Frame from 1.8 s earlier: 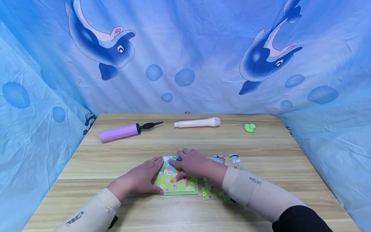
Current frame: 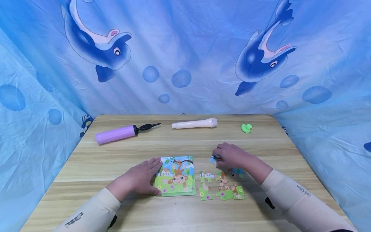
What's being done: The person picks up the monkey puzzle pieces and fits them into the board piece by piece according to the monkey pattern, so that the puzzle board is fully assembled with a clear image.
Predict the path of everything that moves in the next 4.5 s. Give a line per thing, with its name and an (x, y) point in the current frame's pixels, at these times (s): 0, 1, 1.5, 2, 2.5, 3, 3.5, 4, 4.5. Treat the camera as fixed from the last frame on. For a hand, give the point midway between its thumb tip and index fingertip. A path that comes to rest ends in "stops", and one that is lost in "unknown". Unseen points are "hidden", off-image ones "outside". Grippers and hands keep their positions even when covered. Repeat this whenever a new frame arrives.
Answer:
puzzle piece with branch and monkey tail: (215, 159) (208, 160) (194, 158) (175, 163) (173, 164) (174, 164) (175, 163) stops
right hand: (212, 162) (206, 163) (191, 162) (172, 166) (169, 166) (168, 166) (170, 167) (183, 161) (211, 154)

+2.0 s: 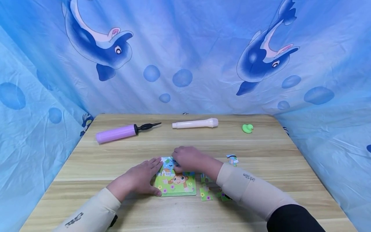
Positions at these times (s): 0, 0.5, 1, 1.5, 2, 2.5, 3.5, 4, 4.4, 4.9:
blue corner puzzle piece with dark branch: (232, 159) (232, 159) (232, 159) (232, 159) (232, 159) (232, 159) (233, 158) (232, 158) (228, 157) (205, 157)
right hand: (173, 166) (169, 166) (169, 166) (170, 167) (184, 161) (212, 154) (228, 161) (228, 162) (223, 160) (202, 160)

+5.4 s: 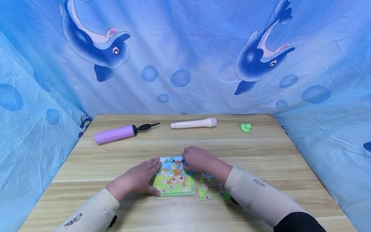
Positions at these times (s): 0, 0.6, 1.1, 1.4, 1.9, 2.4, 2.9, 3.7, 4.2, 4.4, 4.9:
puzzle piece with house and fence: (205, 177) (205, 177) (205, 177) (205, 177) (205, 177) (205, 176) (204, 174) (173, 173) (165, 174) stops
right hand: (182, 165) (178, 168) (179, 167) (181, 165) (203, 169) (206, 178) (205, 177) (175, 176) (165, 178) stops

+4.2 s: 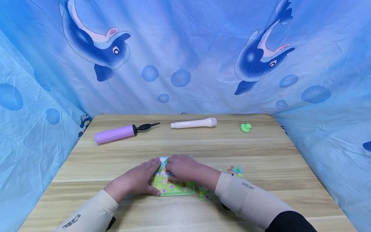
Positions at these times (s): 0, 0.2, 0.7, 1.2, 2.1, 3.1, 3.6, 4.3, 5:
puzzle piece with monkey face: (221, 181) (221, 181) (221, 181) (221, 181) (221, 181) (222, 178) (217, 175) (198, 174) (177, 175)
right hand: (165, 177) (165, 177) (165, 177) (167, 178) (181, 167) (226, 179) (219, 177) (200, 174) (178, 176)

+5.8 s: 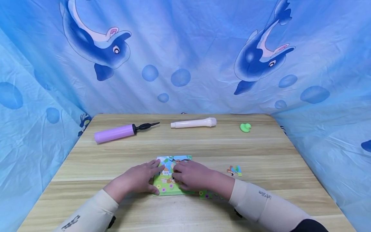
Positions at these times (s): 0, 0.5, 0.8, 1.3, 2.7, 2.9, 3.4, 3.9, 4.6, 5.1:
puzzle piece with monkey ear and tree: (234, 171) (234, 171) (234, 171) hidden (229, 169) (227, 169) (215, 170) (195, 172) (183, 172) (185, 172)
right hand: (172, 183) (172, 182) (178, 175) (208, 163) (225, 173) (223, 173) (211, 174) (192, 175) (178, 176) (180, 179)

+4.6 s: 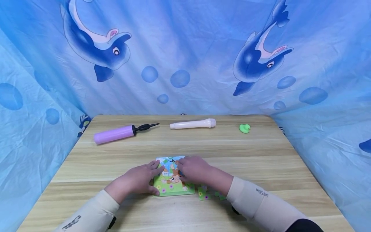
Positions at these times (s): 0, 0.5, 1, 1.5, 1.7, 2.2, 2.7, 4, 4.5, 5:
green corner puzzle piece with flowers: (203, 193) (203, 193) (203, 193) (203, 193) (202, 193) (201, 194) (199, 188) (164, 186) stops
right hand: (177, 177) (179, 179) (181, 177) (198, 187) (202, 193) (203, 195) (202, 191) (166, 190) (163, 194) (163, 194)

